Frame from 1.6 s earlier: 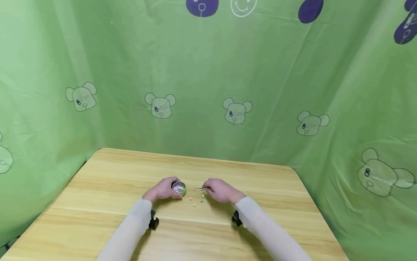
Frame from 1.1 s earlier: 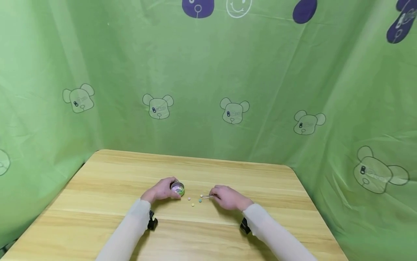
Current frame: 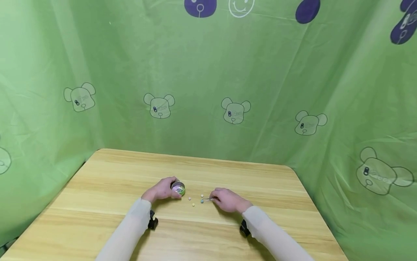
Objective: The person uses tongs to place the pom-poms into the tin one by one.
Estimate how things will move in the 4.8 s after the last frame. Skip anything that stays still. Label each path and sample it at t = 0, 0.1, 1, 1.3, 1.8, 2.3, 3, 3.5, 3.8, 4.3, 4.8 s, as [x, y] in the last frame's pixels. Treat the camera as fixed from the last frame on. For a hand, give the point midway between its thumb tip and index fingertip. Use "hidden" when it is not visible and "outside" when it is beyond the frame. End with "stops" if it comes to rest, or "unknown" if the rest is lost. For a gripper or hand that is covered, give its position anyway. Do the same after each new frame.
small metal tongs: [209, 199] [209, 199] [208, 194] [204, 190] [198, 184] [189, 183] [188, 185] [189, 185] [195, 185] [207, 190] [209, 194]
blue pom-pom: [202, 202] [202, 202] [200, 197] [196, 190] [190, 185] [182, 184] hidden hidden hidden hidden hidden
right hand: [221, 199] [221, 199] [219, 194] [216, 189] [209, 184] [201, 182] [199, 184] [202, 184] [208, 185] [219, 189] [221, 193]

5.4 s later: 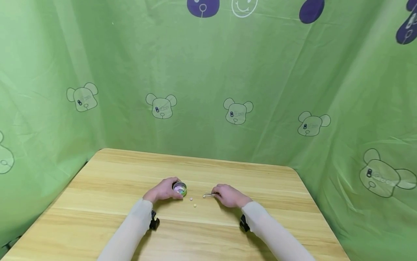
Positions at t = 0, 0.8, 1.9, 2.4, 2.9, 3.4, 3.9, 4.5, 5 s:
small metal tongs: [210, 195] [210, 191] [195, 185] [190, 184] [189, 184] [199, 192] [203, 201] stops
white pom-pom: [204, 196] [203, 192] [188, 185] hidden hidden hidden hidden hidden hidden
right hand: [223, 195] [222, 191] [207, 184] [202, 183] [202, 183] [211, 191] [216, 200] stops

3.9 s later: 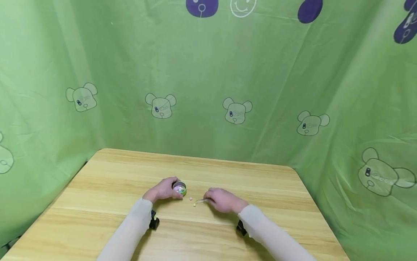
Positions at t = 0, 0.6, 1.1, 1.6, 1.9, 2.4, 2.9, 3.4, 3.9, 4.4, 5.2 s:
small metal tongs: [203, 200] [202, 202] [202, 199] [202, 191] [201, 188] [193, 182] [189, 184] [188, 183] [192, 186] [198, 193] [198, 196]
yellow pom-pom: [194, 204] [194, 204] [195, 201] [195, 193] [193, 188] [186, 183] hidden hidden hidden hidden hidden
right hand: [215, 199] [214, 201] [214, 198] [214, 191] [212, 187] [206, 182] [202, 183] [201, 182] [205, 185] [211, 193] [210, 196]

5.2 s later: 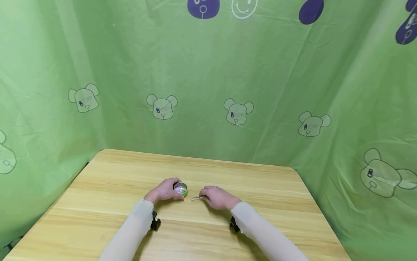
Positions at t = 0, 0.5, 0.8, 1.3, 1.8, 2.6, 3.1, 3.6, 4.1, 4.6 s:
small metal tongs: [199, 197] [199, 197] [198, 196] [200, 195] [199, 197] [198, 188] [194, 183] stops
pale pink pom-pom: [192, 199] [192, 199] [192, 199] [192, 199] [192, 199] [190, 189] [187, 183] [182, 184] hidden hidden
right hand: [211, 197] [211, 197] [211, 196] [212, 194] [212, 196] [211, 187] [207, 183] stops

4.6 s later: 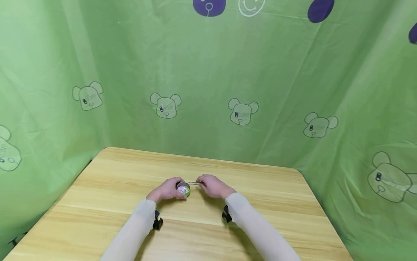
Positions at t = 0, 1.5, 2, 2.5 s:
small metal tongs: [194, 183] [223, 191] [224, 195] [222, 195]
right hand: [208, 183] [234, 193] [235, 195] [234, 196]

